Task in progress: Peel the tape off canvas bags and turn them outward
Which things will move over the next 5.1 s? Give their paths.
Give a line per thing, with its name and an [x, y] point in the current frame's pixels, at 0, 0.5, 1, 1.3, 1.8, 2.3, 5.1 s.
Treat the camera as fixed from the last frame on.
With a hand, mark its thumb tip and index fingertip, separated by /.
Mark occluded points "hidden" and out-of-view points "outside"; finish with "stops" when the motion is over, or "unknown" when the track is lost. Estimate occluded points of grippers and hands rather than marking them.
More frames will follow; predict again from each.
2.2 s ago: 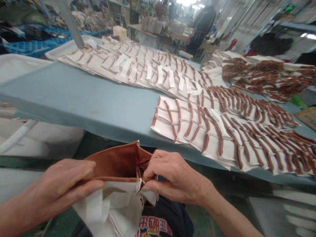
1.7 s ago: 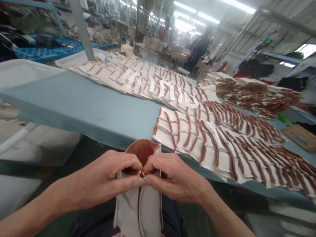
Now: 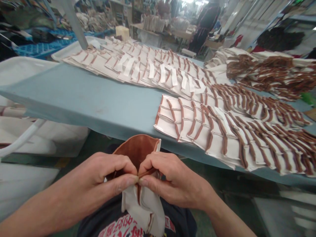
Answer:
white canvas bag with brown lining: [140, 188] [146, 182] [138, 186] [140, 193] [136, 193] [137, 190] [132, 187]
left hand: [135, 175]/[128, 191] [135, 171]/[126, 190] [117, 165]/[119, 168] [131, 168]/[130, 186] [134, 168]/[131, 182] [129, 164]/[129, 176] [121, 171]/[118, 182]
right hand: [139, 181]/[144, 185] [147, 177]/[146, 170] [141, 179]/[151, 183] [136, 179]/[148, 183] [140, 174]/[144, 178] [140, 162]/[139, 166] [140, 174]/[138, 180]

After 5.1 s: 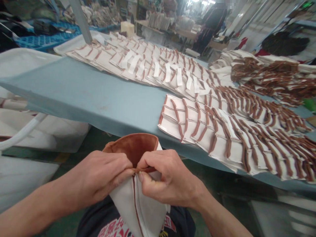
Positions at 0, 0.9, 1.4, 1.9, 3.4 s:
white canvas bag with brown lining: [138, 188] [143, 189] [144, 186] [140, 190] [161, 192]
left hand: [128, 170]/[123, 181] [146, 163]/[127, 175] [147, 174]/[125, 192] [122, 168]/[104, 188] [153, 158]/[149, 172]
right hand: [146, 174]/[145, 181] [148, 173]/[151, 176] [146, 169]/[155, 176] [166, 155]/[162, 163] [155, 173]/[165, 163]

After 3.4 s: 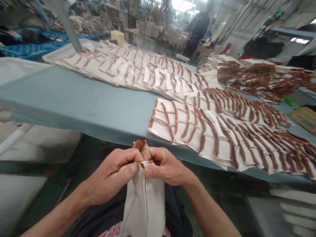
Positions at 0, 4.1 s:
right hand: [136, 178]/[152, 167] [204, 112]/[207, 111]

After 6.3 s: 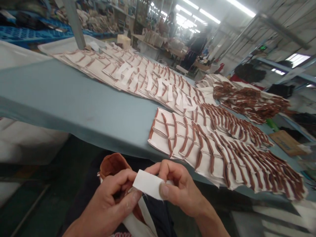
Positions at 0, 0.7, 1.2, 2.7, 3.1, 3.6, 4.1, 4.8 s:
white canvas bag with brown lining: [126, 201] [129, 213] [133, 207] [128, 194] [125, 196] [134, 194] [132, 192] [133, 190]
white tape strip: [149, 184] [144, 190] [142, 180] [143, 220] [150, 209] [145, 183] [143, 180] [142, 180]
left hand: [141, 188]/[141, 192] [143, 189]/[135, 206] [140, 192]/[138, 208] [120, 201]/[128, 197] [130, 182]/[135, 189] [140, 178]/[138, 192] [139, 180]/[135, 195] [136, 176]/[129, 195]
right hand: [155, 190]/[163, 188] [152, 189]/[147, 189] [136, 191]/[143, 193] [151, 206]/[145, 221] [144, 205]/[146, 216] [143, 180]/[145, 191] [139, 176]/[141, 183] [135, 178]/[139, 180]

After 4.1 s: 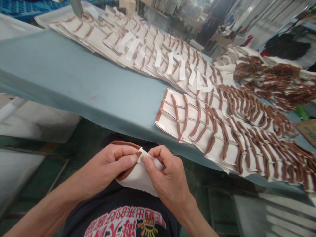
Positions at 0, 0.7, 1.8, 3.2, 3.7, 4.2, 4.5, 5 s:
white canvas bag with brown lining: [137, 171] [138, 169] [135, 171] [131, 186] [125, 179] [131, 186] [128, 199] [133, 190]
white tape strip: [149, 160] [147, 160] [144, 166] [138, 186] [140, 194] [142, 210] [142, 223] [137, 216]
left hand: [145, 159]/[140, 174] [141, 156]/[134, 173] [132, 167]/[139, 172] [134, 166]/[131, 174] [130, 154]/[124, 165] [140, 165]/[134, 180] [134, 174]/[133, 191] [129, 173]/[131, 183]
right hand: [144, 156]/[147, 163] [141, 158]/[145, 160] [138, 163]/[141, 165] [128, 178]/[132, 159] unknown

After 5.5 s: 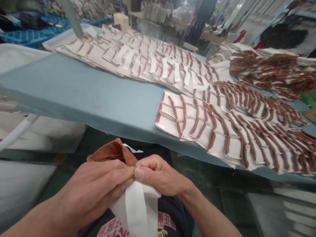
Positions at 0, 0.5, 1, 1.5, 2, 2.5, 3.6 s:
white canvas bag with brown lining: [128, 188] [133, 190] [137, 185] [143, 187] [141, 191] [141, 185] [145, 186]
white tape strip: [136, 209] [144, 211] [146, 207] [151, 210] [156, 217] [152, 212] [152, 212]
left hand: [126, 177]/[134, 181] [130, 174]/[137, 181] [133, 174]/[134, 183] [134, 173]/[141, 179] [134, 175]/[136, 192] unknown
right hand: [127, 179]/[147, 184] [137, 175]/[153, 185] [150, 171]/[148, 184] [145, 169]/[153, 180] [143, 191]/[155, 191] [148, 176]/[153, 186] [150, 180]/[156, 190]

